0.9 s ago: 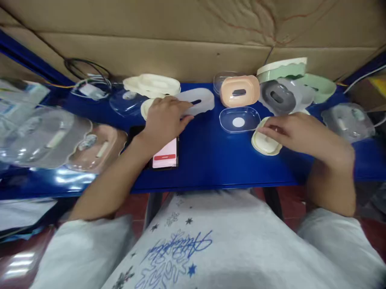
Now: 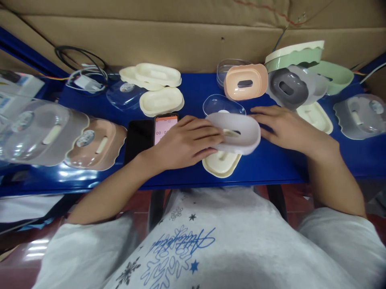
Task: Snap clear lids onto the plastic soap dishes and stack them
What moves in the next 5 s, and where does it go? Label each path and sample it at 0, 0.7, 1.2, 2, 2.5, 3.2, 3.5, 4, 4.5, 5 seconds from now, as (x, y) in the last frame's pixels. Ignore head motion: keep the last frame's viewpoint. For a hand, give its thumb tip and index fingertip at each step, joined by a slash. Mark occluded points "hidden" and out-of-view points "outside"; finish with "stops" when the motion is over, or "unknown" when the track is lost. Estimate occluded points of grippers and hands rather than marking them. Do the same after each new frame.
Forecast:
grey slotted soap dish: (233, 133) (227, 125) (213, 107) (213, 131) (216, 146) (221, 147) stops
cream soap dish base: (221, 160) (222, 157) (210, 148) (220, 147) (220, 147) (220, 147) (220, 147) (220, 147) (220, 147) hidden
clear lid with sticker: (224, 108) (224, 108) (224, 108) (224, 108) (224, 108) (224, 108) (224, 108) (236, 99) (228, 134) (221, 143)
left hand: (217, 150)/(225, 140) (216, 151)/(220, 136) (209, 135)/(205, 117) (217, 160)/(214, 151) (217, 169)/(215, 160) (212, 160)/(212, 155) (214, 166)/(211, 159) (218, 164)/(226, 148) (218, 158)/(223, 146) (215, 161)/(215, 151)
right hand: (254, 128)/(242, 120) (240, 153)/(234, 154) (224, 167)/(217, 149) (243, 125)/(237, 124) (228, 167)/(215, 153) (248, 113)/(244, 92) (235, 126)/(219, 116) (269, 96)/(260, 99) (251, 110)/(237, 110) (230, 164)/(213, 137)

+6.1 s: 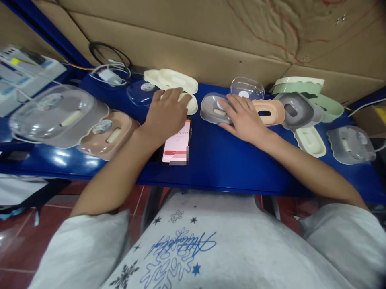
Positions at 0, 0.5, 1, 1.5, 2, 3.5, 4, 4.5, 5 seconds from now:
grey slotted soap dish: (216, 111) (215, 98) stops
cream soap dish base: (218, 113) (215, 99) stops
clear lid with sticker: (217, 107) (216, 93) stops
peach slotted soap dish: (268, 112) (260, 111) (250, 119) (245, 156) (249, 162) (229, 139) (227, 139) (227, 140) (229, 144)
cream soap dish base: (184, 104) (183, 103) (186, 104) (199, 113) (219, 138) (228, 141) (226, 140) (226, 140) (228, 145)
left hand: (188, 110)/(193, 100) (185, 109)/(183, 113) (184, 107)/(184, 109) (196, 119)/(205, 115) (218, 151)/(231, 148) (219, 153)/(227, 148) (213, 150)/(230, 144) (215, 154)/(216, 150) (219, 157)/(218, 155)
right hand: (219, 125)/(218, 102) (243, 117)/(245, 99) (252, 130)/(253, 131) (269, 145)/(268, 142) (269, 161)/(247, 155) (233, 155)/(230, 135) (238, 157)/(227, 145) (235, 160)/(227, 150) (248, 121)/(251, 100)

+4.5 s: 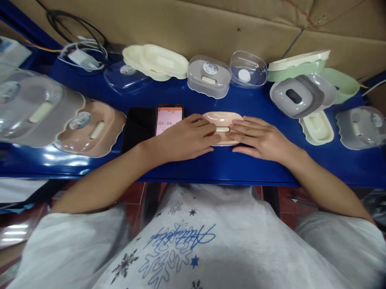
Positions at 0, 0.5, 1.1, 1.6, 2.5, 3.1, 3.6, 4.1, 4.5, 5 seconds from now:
clear lid with sticker: (249, 68) (249, 68) (250, 79) (249, 83) (248, 137) (230, 119) (226, 127) (224, 131) (224, 126) (224, 124)
left hand: (211, 145)/(213, 140) (216, 148)/(214, 146) (217, 148)/(215, 146) (218, 149)/(216, 146) (219, 151)/(250, 155) (217, 138)/(232, 113) (216, 143)/(232, 121) (214, 151)/(225, 131) (215, 143)/(226, 127) (214, 140)/(230, 124)
right hand: (234, 151)/(224, 140) (248, 106)/(252, 80) (246, 100)/(243, 97) (258, 90)/(252, 94) (267, 107)/(256, 118) (239, 148)/(235, 107) (236, 146)/(227, 117) (235, 151)/(227, 122) (233, 147)/(227, 120) (233, 143)/(229, 115)

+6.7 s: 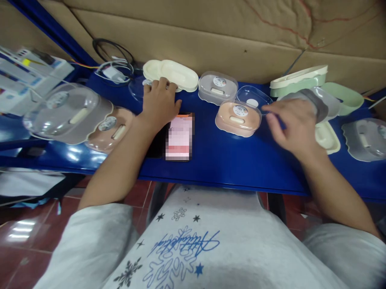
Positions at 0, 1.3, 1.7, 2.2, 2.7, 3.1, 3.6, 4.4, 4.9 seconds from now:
grey slotted soap dish: (300, 104) (295, 96) (272, 144) (267, 135) (270, 147) (273, 145) (246, 147) (232, 144) (234, 147)
cream soap dish base: (179, 75) (184, 84) (198, 97) (236, 141) (231, 157) (233, 152) (241, 159) (233, 144) (231, 146)
left hand: (182, 101)/(178, 86) (196, 98)/(194, 90) (207, 110)/(206, 105) (235, 165)/(245, 163) (230, 179)/(240, 177) (221, 163)/(229, 148) (228, 163)/(241, 161) (219, 158)/(220, 153) (223, 162)/(221, 156)
right hand: (268, 116)/(259, 110) (302, 105)/(293, 92) (291, 146)/(274, 144) (272, 128)/(262, 126) (266, 144)/(258, 129) (275, 162)/(268, 143) (248, 170)/(238, 147) (246, 160)/(234, 152) (269, 112)/(267, 110)

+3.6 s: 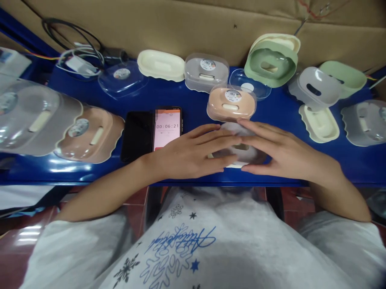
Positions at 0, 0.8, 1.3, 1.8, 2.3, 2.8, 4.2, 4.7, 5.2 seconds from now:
clear lid with sticker: (250, 84) (250, 84) (251, 83) (248, 141) (236, 138) (225, 137) (218, 130) (218, 130) (217, 127)
grey slotted soap dish: (239, 144) (225, 141) (227, 144) (227, 144) (227, 144) (223, 142) (218, 134) (217, 134) (217, 131)
cream soap dish base: (232, 163) (225, 143) (222, 145) (222, 145) (222, 145) (221, 143) (215, 134) (215, 134) (215, 131)
left hand: (221, 162)/(235, 159) (213, 155)/(214, 150) (216, 159)/(214, 154) (222, 149)/(239, 137) (218, 158)/(231, 144) (220, 161)/(235, 129) (209, 146)/(219, 127) (209, 146)/(217, 128) (210, 141)/(216, 127)
right hand: (244, 167)/(231, 144) (241, 157)/(228, 149) (264, 101)/(262, 98) (281, 123)/(274, 132) (257, 123)/(249, 126) (243, 157)/(232, 122) (232, 148)/(221, 123) stops

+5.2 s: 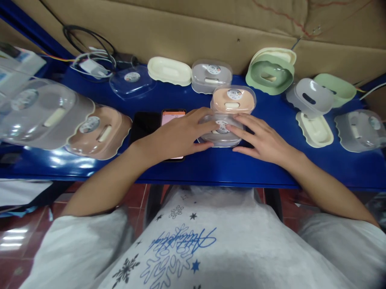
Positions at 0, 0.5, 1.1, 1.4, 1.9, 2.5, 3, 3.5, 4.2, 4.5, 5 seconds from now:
clear lid with sticker: (221, 128) (231, 128) (231, 124) (233, 133) (233, 133) (209, 116) (202, 102) stops
grey slotted soap dish: (220, 132) (230, 132) (229, 128) (232, 137) (232, 137) (208, 121) (203, 107) stops
cream soap dish base: (218, 132) (229, 132) (228, 127) (226, 127) (223, 127) (209, 121) (203, 108) stops
cream soap dish base: (169, 71) (169, 71) (171, 78) (227, 112) (230, 161) (231, 155) (231, 155) (231, 155) (231, 155) (232, 150) (233, 143)
green slotted soap dish: (270, 75) (270, 75) (270, 75) (270, 75) (270, 75) (270, 75) (271, 73) (273, 92) (237, 134) (234, 140) (231, 143)
left hand: (213, 142)/(219, 129) (179, 96)/(179, 77) (176, 91)/(166, 86) (217, 135)/(220, 127) (225, 173)/(226, 174) (221, 168)/(223, 172) (224, 173)/(226, 170) (223, 164)/(229, 158) (224, 153)/(235, 151) (226, 156)/(228, 156) (224, 156)/(223, 157)
right hand: (234, 150)/(225, 127) (237, 147)/(233, 120) (236, 143)/(234, 112) (264, 110)/(268, 80) (247, 142)/(241, 135) (236, 133)/(221, 132) (249, 85)/(242, 62) (273, 98)/(282, 77) (245, 157)/(233, 154) (247, 161)/(235, 155) (243, 160)/(234, 155)

